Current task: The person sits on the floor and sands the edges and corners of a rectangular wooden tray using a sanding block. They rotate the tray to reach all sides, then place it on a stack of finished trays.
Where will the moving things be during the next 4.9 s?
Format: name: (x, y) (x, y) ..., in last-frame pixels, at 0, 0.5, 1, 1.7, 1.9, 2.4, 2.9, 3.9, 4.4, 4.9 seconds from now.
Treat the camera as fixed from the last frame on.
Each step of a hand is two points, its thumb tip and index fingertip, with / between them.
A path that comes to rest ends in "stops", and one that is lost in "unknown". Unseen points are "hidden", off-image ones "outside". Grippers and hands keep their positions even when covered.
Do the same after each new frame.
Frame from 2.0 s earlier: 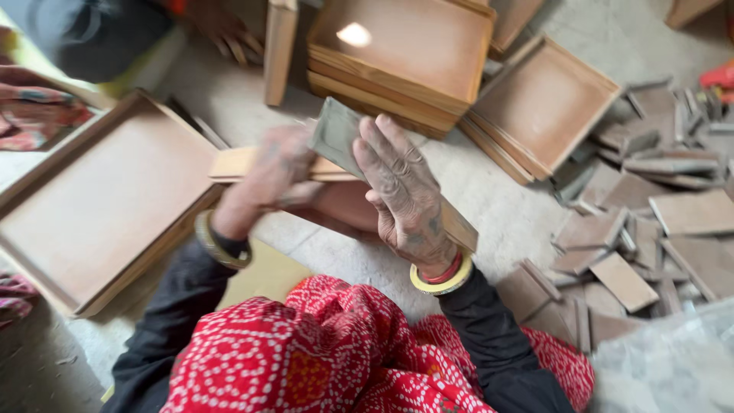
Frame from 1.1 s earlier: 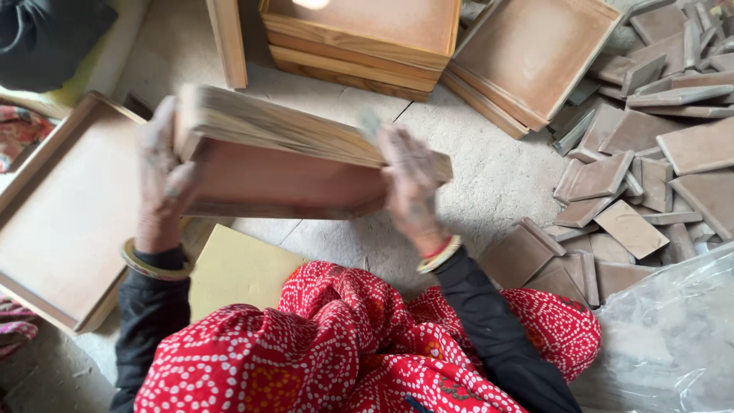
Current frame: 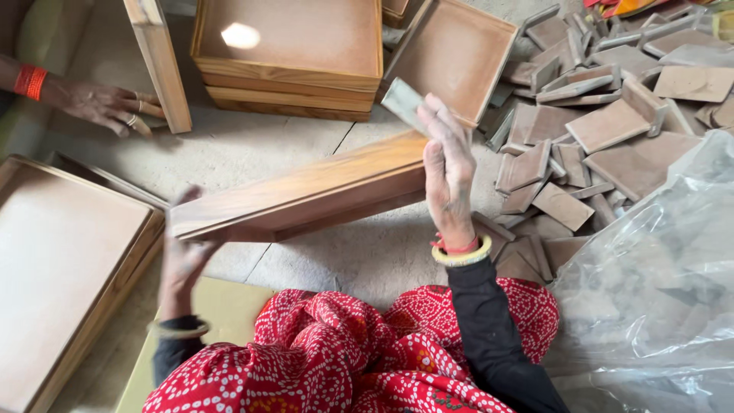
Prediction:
rectangular wooden tray: (307, 197) (279, 216) (264, 202) (252, 187) (268, 165) (303, 170) (307, 174) (312, 197) (312, 202) (283, 192)
grey folded sandpaper block: (409, 107) (301, 172) (280, 145) (449, 161) (445, 172) (432, 134) (427, 139) (334, 155) (315, 157) (384, 149)
left hand: (231, 226)/(197, 187) (254, 233)/(241, 195) (227, 214)/(201, 176) (161, 198)/(121, 136) (199, 131)/(175, 93) (269, 116)/(223, 70) (269, 141)/(241, 92) (301, 170)/(267, 113) (294, 178)/(253, 120) (220, 150)/(199, 140)
right hand: (432, 136)/(423, 108) (341, 211)/(323, 164) (320, 188)/(299, 159) (452, 176)/(451, 166) (441, 180)/(447, 165) (425, 145)/(440, 138) (431, 139)/(434, 139) (361, 158)/(348, 144) (348, 158)/(334, 139) (386, 138)/(388, 129)

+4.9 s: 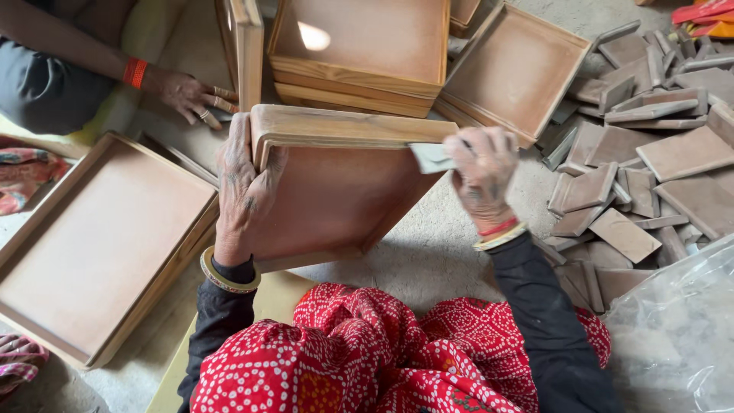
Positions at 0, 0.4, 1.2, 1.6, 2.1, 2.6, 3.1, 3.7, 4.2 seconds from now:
rectangular wooden tray: (338, 186) (336, 192) (347, 181) (311, 182) (371, 177) (283, 167) (384, 188) (391, 198) (397, 209)
grey folded sandpaper block: (436, 157) (418, 162) (445, 153) (466, 214) (423, 253) (412, 255) (474, 233) (486, 193) (448, 175)
left hand: (290, 140)/(273, 129) (284, 144)/(266, 138) (300, 154)/(280, 120) (244, 161)/(212, 114) (342, 118)/(350, 59) (369, 149)/(385, 113) (358, 114)/(351, 93) (371, 154)/(356, 125) (394, 155)/(379, 131)
right hand: (439, 147)/(443, 138) (433, 146)/(431, 144) (455, 151)/(454, 140) (458, 211)/(464, 214) (418, 250)/(416, 246) (403, 255)/(408, 255) (467, 233)/(470, 236) (501, 201)/(494, 188) (458, 175)/(454, 163)

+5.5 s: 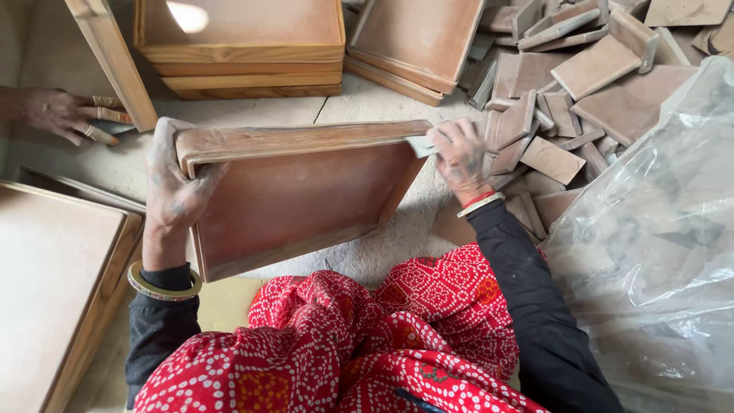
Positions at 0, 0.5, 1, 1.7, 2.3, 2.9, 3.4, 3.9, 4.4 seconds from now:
rectangular wooden tray: (298, 193) (292, 192) (279, 199) (329, 164) (327, 174) (343, 181) (346, 176) (313, 182) (309, 180)
grey folded sandpaper block: (423, 146) (444, 141) (413, 196) (494, 169) (426, 164) (353, 162) (276, 170) (446, 124) (445, 126)
left hand: (235, 152)/(205, 136) (208, 166)/(182, 150) (335, 182)/(328, 143) (287, 112)/(266, 80) (311, 125)/(283, 76) (308, 158)/(296, 119) (320, 144)/(282, 128) (266, 142)/(230, 124) (256, 152)/(225, 124)
right hand: (431, 147)/(423, 135) (448, 141)/(447, 136) (407, 190)/(403, 186) (485, 165)/(490, 162) (431, 160)/(432, 149) (386, 161)/(372, 141) (319, 166)/(316, 146) (453, 127)/(447, 112) (450, 129)/(445, 108)

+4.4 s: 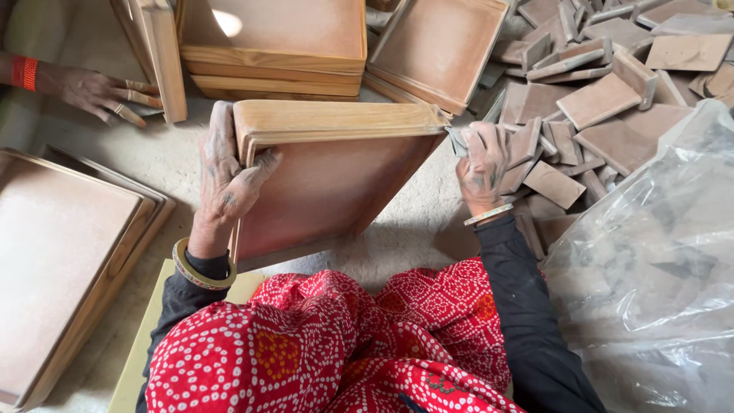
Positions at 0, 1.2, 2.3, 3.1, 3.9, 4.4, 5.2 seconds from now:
rectangular wooden tray: (327, 178) (342, 157) (291, 163) (284, 174) (295, 177) (247, 183) (244, 214)
grey folded sandpaper block: (458, 141) (466, 121) (446, 195) (369, 142) (291, 132) (400, 174) (392, 178)
left hand: (281, 146)/(256, 117) (307, 134)/(287, 99) (270, 122)/(245, 58) (280, 123)/(256, 74) (251, 131)/(239, 112) (136, 143)/(124, 149) (122, 201)/(122, 199)
right hand: (462, 144)/(458, 124) (457, 118)/(467, 117) (437, 196)/(442, 192) (377, 141)/(373, 131) (327, 142)/(320, 123) (397, 172)/(397, 167) (387, 172)/(388, 169)

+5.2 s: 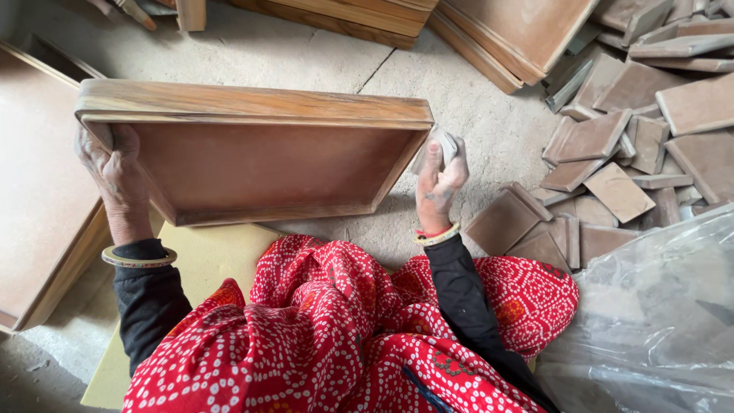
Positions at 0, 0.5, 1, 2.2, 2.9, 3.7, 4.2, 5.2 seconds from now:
rectangular wooden tray: (262, 155) (269, 154) (298, 142) (345, 146) (370, 162) (345, 158) (353, 152) (301, 144)
grey folded sandpaper block: (438, 149) (444, 142) (432, 194) (442, 155) (391, 164) (370, 151) (331, 112) (433, 118)
left hand: (125, 120)/(124, 115) (130, 120)/(126, 108) (165, 118)/(144, 92) (308, 113)/(303, 49) (380, 199)/(397, 142) (348, 171)/(350, 109) (383, 167)/(355, 124) (239, 118)/(207, 100)
right hand: (435, 142)/(436, 137) (433, 134)/(430, 139) (433, 183)/(434, 176) (418, 201)/(455, 104) (371, 206)/(396, 104) (379, 184)/(378, 117) (371, 196)/(357, 66) (416, 144)/(432, 94)

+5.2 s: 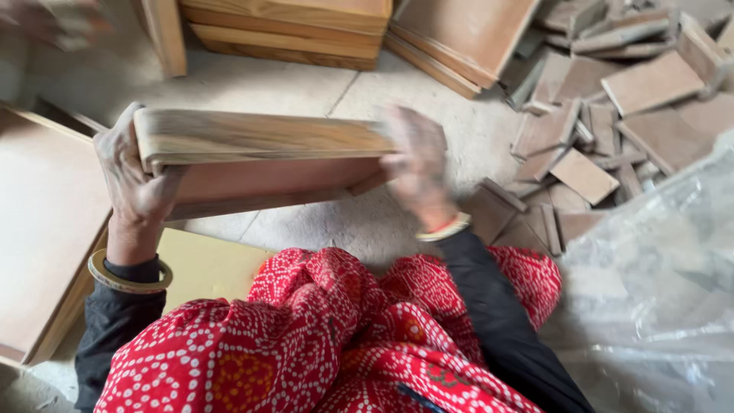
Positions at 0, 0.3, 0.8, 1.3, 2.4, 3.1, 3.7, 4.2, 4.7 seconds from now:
rectangular wooden tray: (270, 163) (283, 163) (310, 169) (310, 175) (330, 203) (330, 206) (317, 205) (323, 178) (310, 152)
grey folded sandpaper block: (388, 126) (439, 114) (445, 116) (459, 132) (468, 165) (468, 165) (464, 156) (467, 141) (452, 118)
left hand: (208, 144)/(179, 132) (191, 152)/(162, 143) (215, 167)/(188, 151) (205, 178)/(181, 170) (204, 200)/(179, 175) (202, 203)/(180, 183) (202, 200)/(182, 182) (220, 183)/(200, 170) (219, 150)/(188, 121)
right hand: (376, 151)/(384, 104) (442, 127)/(433, 107) (458, 122)/(448, 102) (466, 143)/(451, 117) (490, 177)/(445, 164) (491, 178)/(447, 163) (480, 163)/(452, 144) (484, 148)/(457, 128) (460, 130)/(458, 100)

